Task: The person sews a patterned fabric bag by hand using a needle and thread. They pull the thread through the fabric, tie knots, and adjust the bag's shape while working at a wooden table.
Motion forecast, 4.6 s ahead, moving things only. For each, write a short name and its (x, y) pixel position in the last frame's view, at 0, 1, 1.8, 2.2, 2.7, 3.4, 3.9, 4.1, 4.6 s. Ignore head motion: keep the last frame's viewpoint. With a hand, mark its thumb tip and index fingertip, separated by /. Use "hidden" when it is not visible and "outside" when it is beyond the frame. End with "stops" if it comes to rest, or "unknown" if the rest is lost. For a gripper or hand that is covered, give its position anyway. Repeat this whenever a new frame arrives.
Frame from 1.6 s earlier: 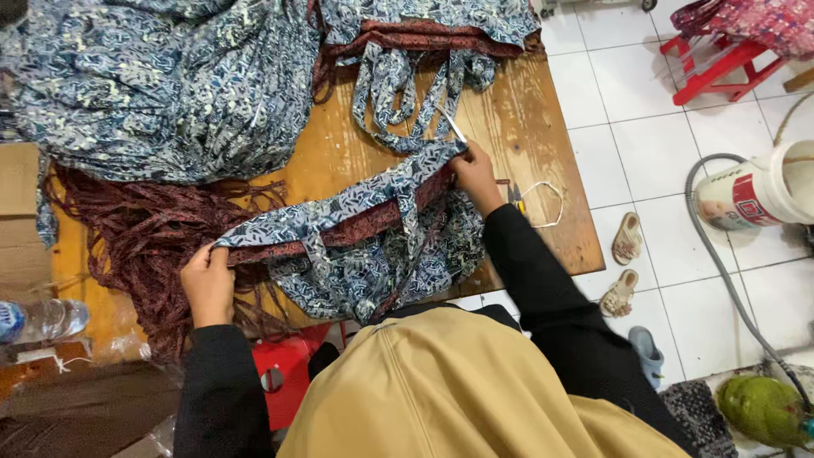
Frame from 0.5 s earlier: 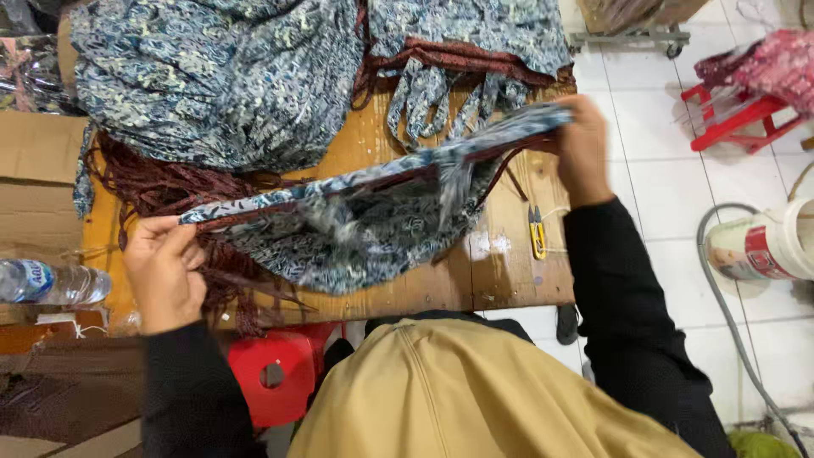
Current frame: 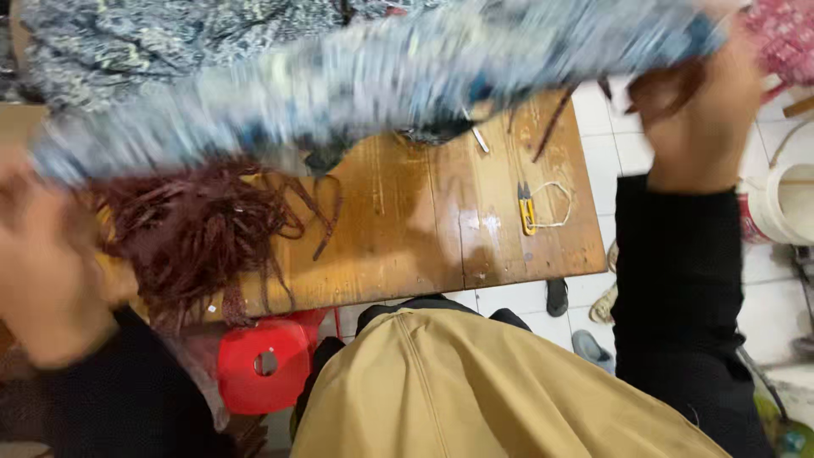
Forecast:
blue patterned fabric bag: (375, 87) (385, 157) (393, 157) (383, 171) (378, 166) (374, 170) (363, 173) (382, 164) (391, 152)
maroon drawstring: (553, 121) (522, 165) (528, 161) (521, 154) (556, 195) (547, 193) (568, 189) (582, 185) (653, 148)
left hand: (67, 204)/(52, 190) (356, 267)/(349, 265) (416, 253)/(416, 229) (431, 257)/(436, 229) (429, 259)/(432, 232) (412, 256)/(415, 230) (402, 259)/(404, 234) (421, 244)/(420, 222) (585, 182)/(578, 184)
right hand: (699, 47)/(679, 61) (437, 241)/(445, 230) (503, 221)/(497, 211) (519, 194)/(518, 185) (613, 181)/(609, 177) (578, 177)/(567, 177) (607, 177)/(600, 176) (612, 173)/(606, 173) (610, 163)/(603, 159)

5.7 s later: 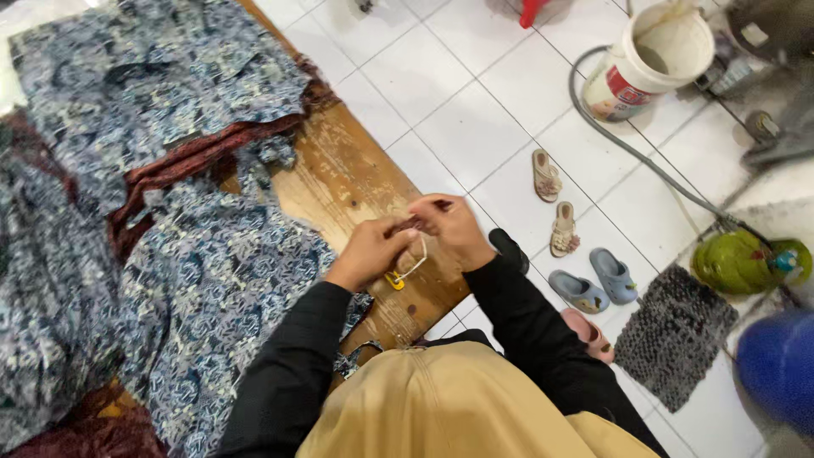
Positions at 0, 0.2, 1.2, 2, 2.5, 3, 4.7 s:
blue patterned fabric bag: (216, 299) (210, 280) (230, 295) (243, 260) (243, 260) (244, 259) (243, 274)
maroon drawstring: (410, 223) (409, 203) (311, 293) stops
maroon drawstring: hidden hidden (223, 430) outside outside outside outside
left hand: (414, 236)/(409, 220) (336, 287)/(332, 269) (223, 428)/(214, 426) outside outside outside outside
right hand: (424, 207)/(415, 209) (483, 149)/(478, 150) (318, 332)/(312, 327) (321, 297)/(321, 289) (320, 296)/(321, 288) (322, 293)/(322, 286) (311, 300)/(310, 293)

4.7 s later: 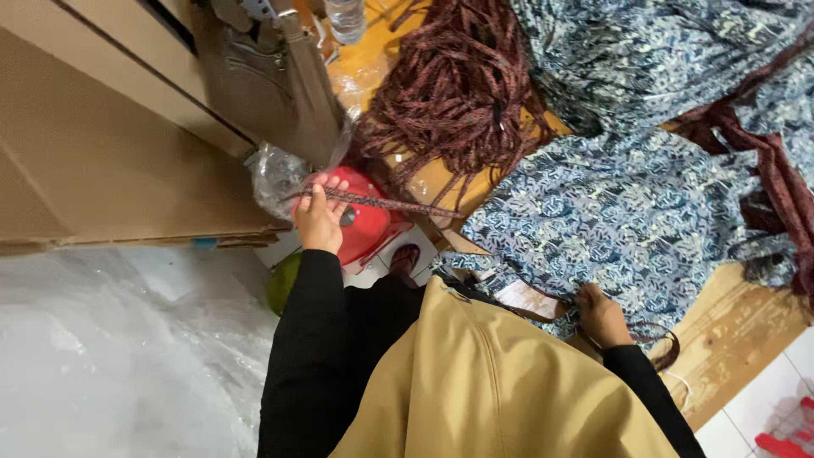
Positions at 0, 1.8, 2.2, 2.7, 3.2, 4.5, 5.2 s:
blue patterned fabric bag: (604, 229) (598, 222) (571, 228) (579, 225) (580, 225) (568, 214) (563, 209)
maroon drawstring: (661, 346) (714, 381) (697, 390) (648, 348) (650, 353) (679, 363) (694, 403)
left hand: (315, 186)/(325, 178) (411, 198)/(417, 182) (422, 197)/(429, 180) (438, 213)/(430, 212) (436, 218)/(425, 222) (414, 194)/(409, 196) (418, 189)/(411, 189)
right hand: (576, 293)/(581, 290) (733, 395)/(755, 386) (619, 353)/(618, 351) (627, 346)/(623, 351) (630, 350)/(626, 351) (633, 341)/(633, 348) (616, 338)/(617, 337)

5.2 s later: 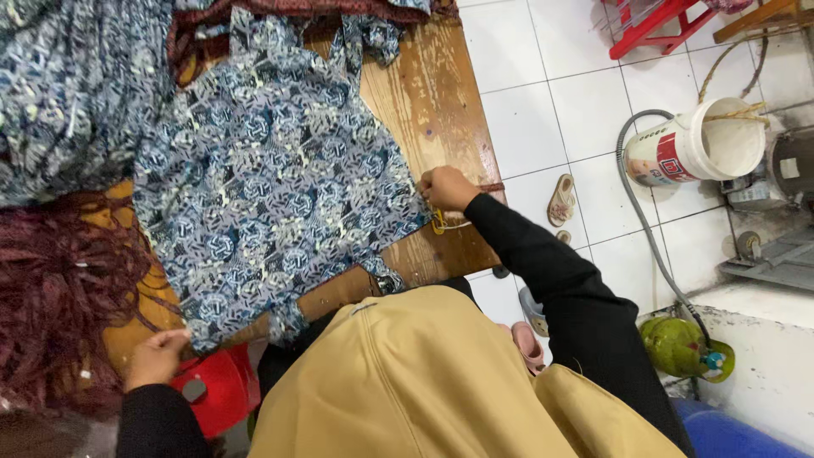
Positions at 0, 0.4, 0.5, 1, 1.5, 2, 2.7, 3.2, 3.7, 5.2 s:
blue patterned fabric bag: (273, 191) (243, 186) (237, 189) (246, 165) (248, 179) (251, 174) (265, 188) stops
maroon drawstring: (483, 188) (466, 198) (463, 205) (439, 202) (440, 196) (440, 186) (459, 181) (456, 182) stops
left hand: (187, 332)/(188, 334) (372, 211)/(389, 219) (382, 200)/(397, 209) (382, 199)/(389, 198) (384, 203)/(387, 204) (384, 210)/(374, 207) (396, 209)/(395, 203) (389, 208)/(387, 205) (392, 213)/(387, 212) (386, 206)/(381, 203)
right hand: (426, 194)/(426, 192) (401, 209)/(398, 201) (396, 222)/(395, 209) (412, 226)/(412, 228) (394, 207)/(390, 211) (388, 209)/(387, 204) (392, 198)/(396, 195) (395, 211)/(394, 206) stops

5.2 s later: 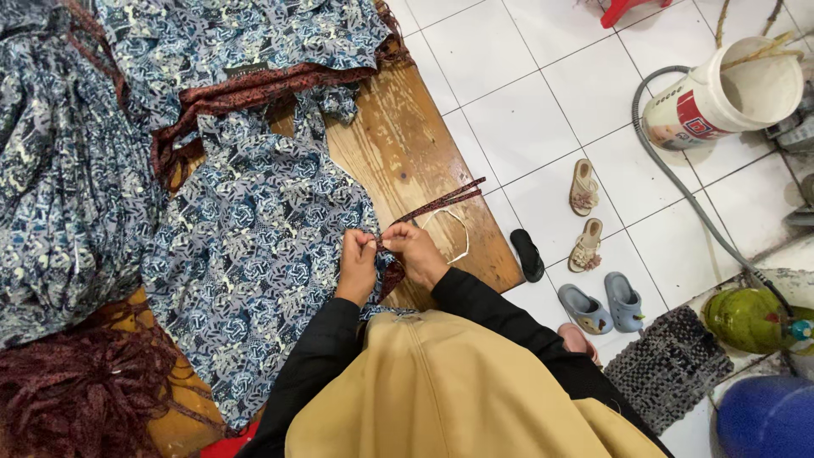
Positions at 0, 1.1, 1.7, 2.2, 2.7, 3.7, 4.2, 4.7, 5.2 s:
maroon drawstring: (435, 205) (436, 207) (434, 207) (426, 205) (423, 211) (424, 207) (397, 228) (428, 223) (428, 200)
right hand: (387, 241)/(385, 236) (388, 240)/(391, 231) (378, 248)/(375, 241) (382, 244)/(382, 243) (386, 243)/(385, 241) (395, 242)/(391, 233) (401, 239)/(405, 244) (486, 183)/(469, 179) (394, 246)/(392, 230)

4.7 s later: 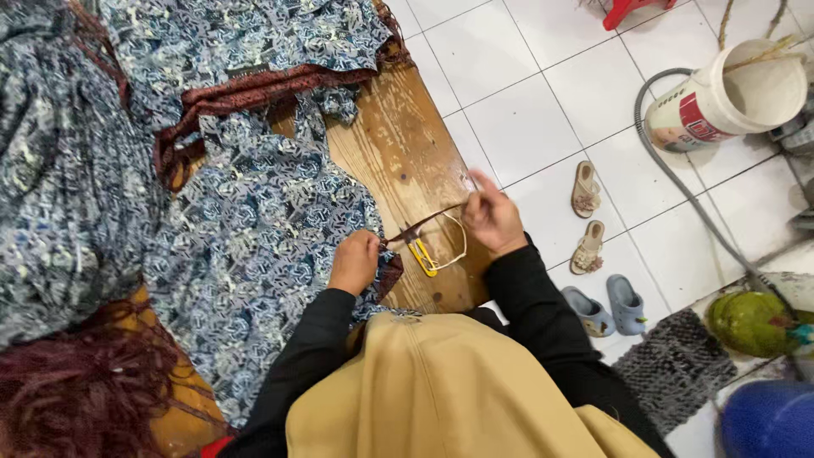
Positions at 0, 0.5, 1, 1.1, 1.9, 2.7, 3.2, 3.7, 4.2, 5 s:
blue patterned fabric bag: (258, 254) (255, 260) (260, 256) (260, 252) (257, 256) (259, 255) (287, 254) (289, 246) (271, 267) (271, 267)
maroon drawstring: (426, 221) (426, 198) (433, 192) (434, 190) (436, 198) (431, 192) (434, 206) (422, 217) (373, 267) (373, 267)
maroon drawstring: hidden hidden hidden hidden hidden hidden hidden (275, 409) (199, 450) (246, 416)
left hand: (376, 242)/(374, 242) (386, 241)/(381, 238) (389, 245)/(381, 226) (389, 242)/(388, 217) (400, 238)/(400, 231) (385, 236)/(378, 215) (228, 412)/(227, 412) (263, 399)/(258, 396) outside/(175, 456) (273, 370)/(277, 373)
right hand: (484, 181)/(467, 178) (393, 245)/(391, 229) (410, 231)/(404, 225) (412, 232)/(402, 225) (414, 226)/(412, 227) (414, 230)/(418, 206) (420, 230)/(428, 222) (418, 212)/(417, 210) (304, 298)/(284, 280) (220, 439)/(217, 437)

